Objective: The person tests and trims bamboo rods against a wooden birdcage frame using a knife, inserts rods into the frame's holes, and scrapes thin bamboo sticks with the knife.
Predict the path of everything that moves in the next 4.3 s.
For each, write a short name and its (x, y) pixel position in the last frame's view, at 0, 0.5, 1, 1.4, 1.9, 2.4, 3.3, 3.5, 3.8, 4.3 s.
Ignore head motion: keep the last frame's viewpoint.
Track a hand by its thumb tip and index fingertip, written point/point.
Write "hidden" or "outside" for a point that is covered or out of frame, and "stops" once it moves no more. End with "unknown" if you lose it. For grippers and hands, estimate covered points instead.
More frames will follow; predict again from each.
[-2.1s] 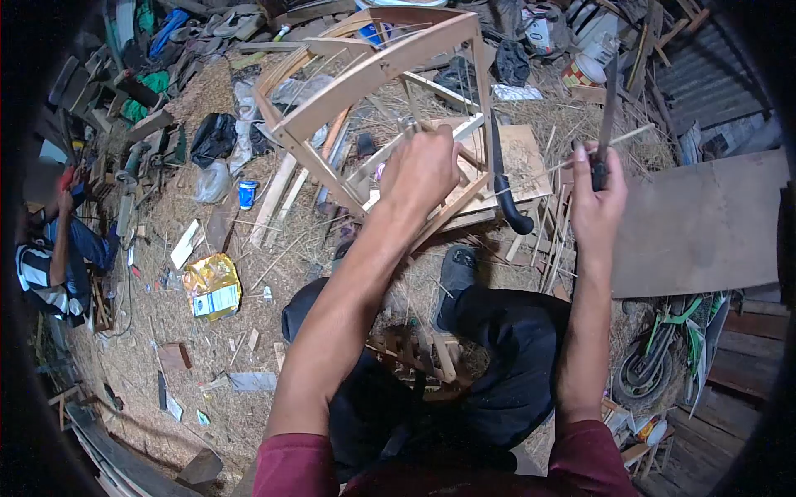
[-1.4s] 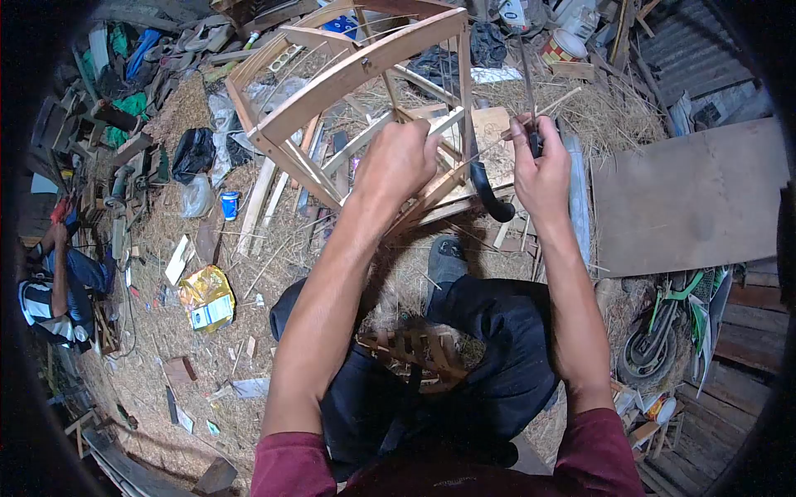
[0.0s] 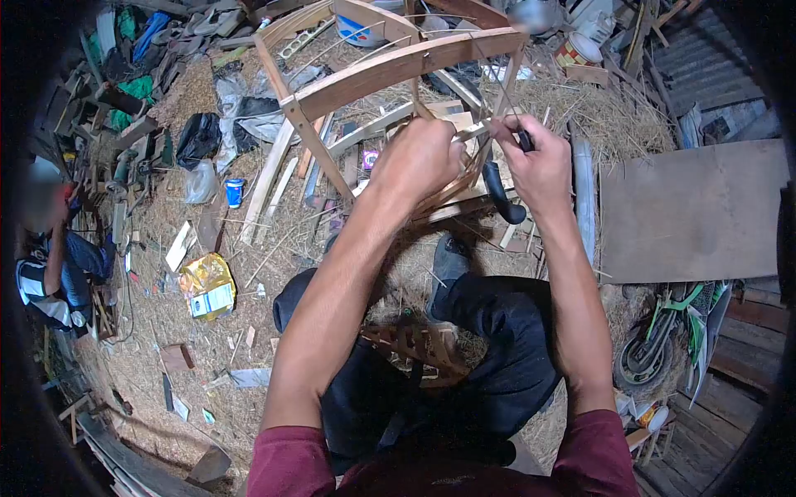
wooden birdcage frame: (396, 99) (394, 100) (331, 107) (244, 149) (292, 174) (260, 179) stops
black-handled knife: (516, 122) (498, 118) (602, 121) (578, 115) (452, 85) (460, 75) (484, 325) (496, 328) (516, 320) (482, 352)
thin bamboo stick: (473, 137) (467, 137) (509, 137) (493, 119) (430, 132) (424, 114) (495, 272) (502, 285) (534, 293) (511, 286)
left hand: (454, 149)/(445, 144) (450, 151)/(444, 144) (395, 126)/(384, 120) (256, 136)/(249, 137) (317, 163)/(306, 165) (352, 133)/(349, 133) (471, 329)/(469, 332) (472, 355)/(473, 353) (492, 350)/(487, 351) (476, 356)/(469, 360)
right hand: (495, 128)/(504, 125) (479, 124)/(489, 124) (574, 109)/(561, 121) (557, 101)/(543, 108) (440, 111)/(441, 123) (442, 90)/(439, 107) (508, 349)/(493, 328) (513, 355)/(502, 332) (521, 348)/(525, 318) (506, 370)/(490, 353)

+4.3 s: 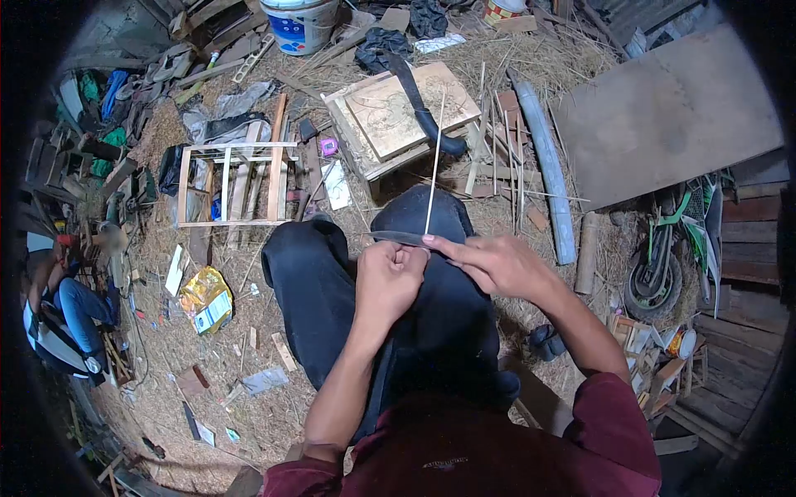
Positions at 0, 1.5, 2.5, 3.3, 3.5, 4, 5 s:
black-handled knife: (425, 241) (443, 245) (444, 232) (434, 260) (435, 256) (454, 232) (455, 238)
thin bamboo stick: (434, 174) (447, 201) (446, 187) (447, 183) (445, 190) (460, 182) (445, 226)
left hand: (424, 250)/(421, 259) (422, 282)/(415, 296) (422, 258)/(426, 281) (418, 263)/(427, 288) (414, 272)/(424, 297) (406, 265)/(413, 280) (419, 314)/(426, 323)
right hand: (460, 261)/(430, 237) (476, 267)/(448, 240) (473, 264)/(448, 232) (479, 293)/(444, 255) (479, 293)/(444, 255) (485, 265)/(464, 231) (488, 267)/(464, 237)

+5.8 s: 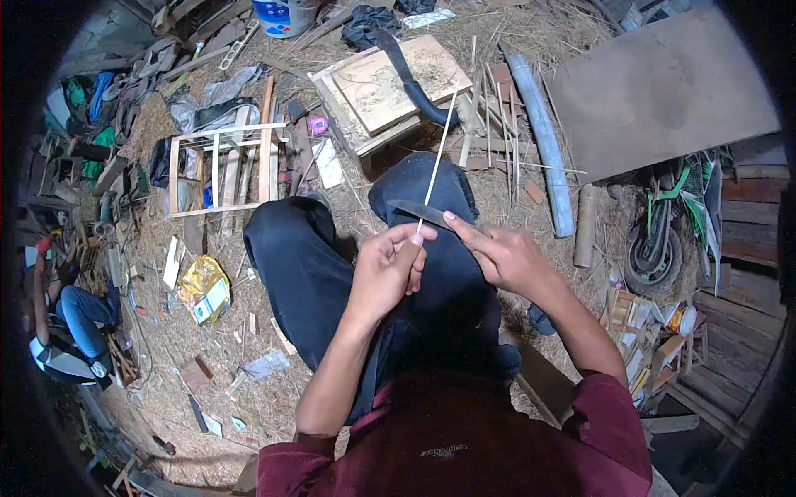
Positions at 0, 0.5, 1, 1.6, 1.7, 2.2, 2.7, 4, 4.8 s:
black-handled knife: (443, 219) (439, 220) (462, 203) (448, 206) (451, 202) (444, 211) (467, 193) (456, 204) (441, 222)
thin bamboo stick: (437, 168) (447, 163) (431, 249) (460, 166) (457, 169) (454, 183) (434, 244) (445, 219) (470, 166)
left hand: (422, 232)/(435, 240) (425, 240)/(434, 259) (390, 333)/(397, 350) (428, 232)/(436, 246) (430, 243)/(437, 258) (423, 259)/(432, 276) (383, 322)/(392, 341) (402, 299)/(411, 318) (438, 238)/(440, 247)
right hand: (475, 247)/(448, 217) (473, 249)/(445, 221) (487, 236)/(469, 202) (477, 236)/(455, 204) (479, 229)/(458, 198) (481, 241)/(452, 212) (485, 233)/(471, 196) (490, 237)/(463, 204) (479, 245)/(451, 220)

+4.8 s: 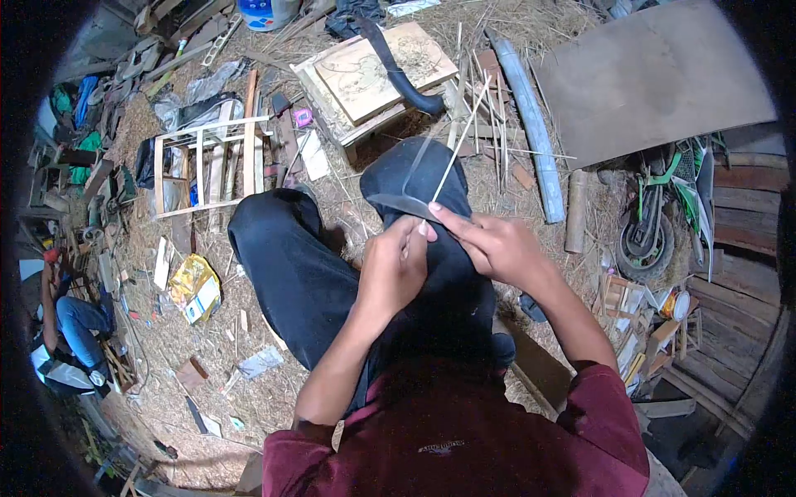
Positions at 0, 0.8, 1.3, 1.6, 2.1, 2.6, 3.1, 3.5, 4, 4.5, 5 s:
black-handled knife: (427, 210) (432, 206) (443, 194) (517, 141) (474, 125) (398, 231) (419, 198) (418, 213) (447, 183) (425, 207) (427, 196)
thin bamboo stick: (455, 152) (459, 173) (414, 250) (399, 245) (429, 206) (416, 166) (434, 145) (440, 138) (437, 206) (450, 142) (438, 149)
left hand: (423, 227)/(427, 236) (414, 248)/(424, 265) (356, 335)/(364, 351) (345, 332)/(355, 346) (396, 283)/(411, 288) (401, 239)/(411, 252) (409, 229)/(422, 239) (413, 217)/(424, 225) (398, 300)/(408, 312) (422, 210)/(430, 225) (414, 236)/(424, 249)
right hand: (467, 233)/(437, 208) (472, 235)/(439, 207) (474, 223)/(450, 191) (511, 178)/(516, 148) (451, 139)/(446, 149) (438, 249)/(402, 226) (454, 223)/(425, 195) (459, 231)/(425, 206) (475, 212)/(455, 179) (457, 234)/(431, 205) (461, 223)/(436, 196)

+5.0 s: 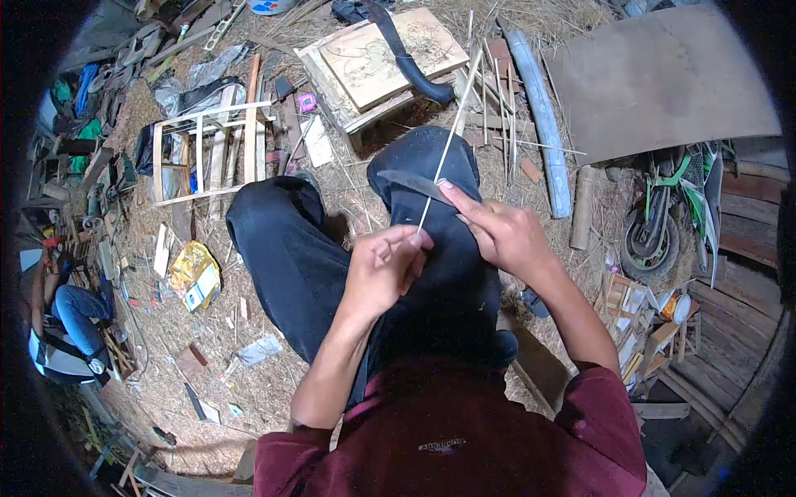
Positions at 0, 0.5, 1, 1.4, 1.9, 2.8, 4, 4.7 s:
black-handled knife: (435, 191) (443, 193) (439, 209) (448, 189) (522, 125) (425, 173) (474, 159) (418, 195)
thin bamboo stick: (449, 143) (451, 169) (466, 139) (446, 188) (455, 181) (250, 118) (363, 216) (398, 224)
left hand: (420, 234)/(430, 248) (409, 260)/(417, 278) (431, 222)/(441, 236) (405, 282)/(415, 300) (406, 275)/(416, 289) (342, 194)/(367, 177) (334, 236)/(347, 212) (397, 231)/(398, 236)
right hand: (470, 221)/(445, 192) (475, 224)/(454, 189) (475, 232)/(447, 204) (478, 220)/(457, 185) (498, 139)/(492, 135) (387, 212)/(382, 202) (453, 210)/(453, 209) (458, 228)/(421, 191)

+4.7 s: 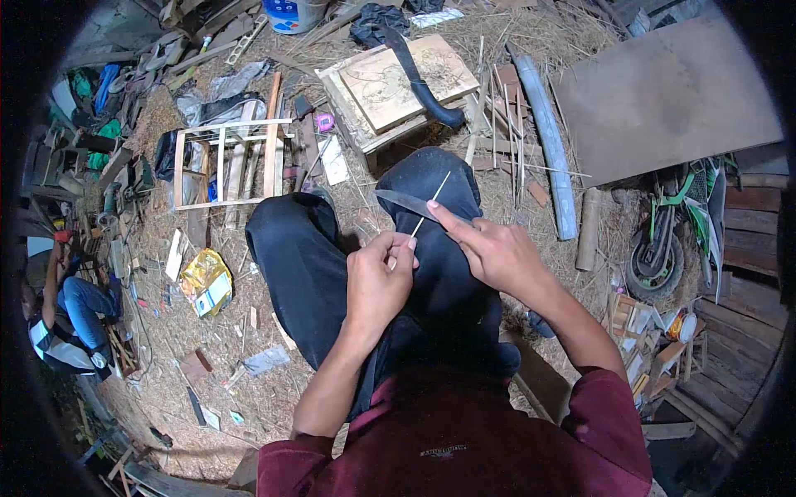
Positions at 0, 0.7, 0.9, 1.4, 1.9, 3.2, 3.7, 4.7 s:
black-handled knife: (430, 210) (431, 220) (464, 190) (432, 225) (451, 208) (451, 208) (458, 210) (449, 214)
thin bamboo stick: (412, 236) (409, 263) (390, 285) (430, 229) (414, 272) (436, 225) (424, 249) (445, 224)
left hand: (410, 242)/(411, 247) (404, 275)/(405, 276) (387, 294)/(390, 296) (426, 233)/(427, 239) (406, 285)/(406, 288) (439, 221)/(434, 224) (420, 261)/(418, 264) (445, 228)/(441, 236)
right hand: (466, 241)/(433, 206) (473, 239)/(445, 207) (480, 225)/(476, 185) (471, 250)/(440, 225) (481, 245)/(458, 209) (482, 240)/(459, 205) (482, 239)/(465, 208) (484, 248)/(457, 213)

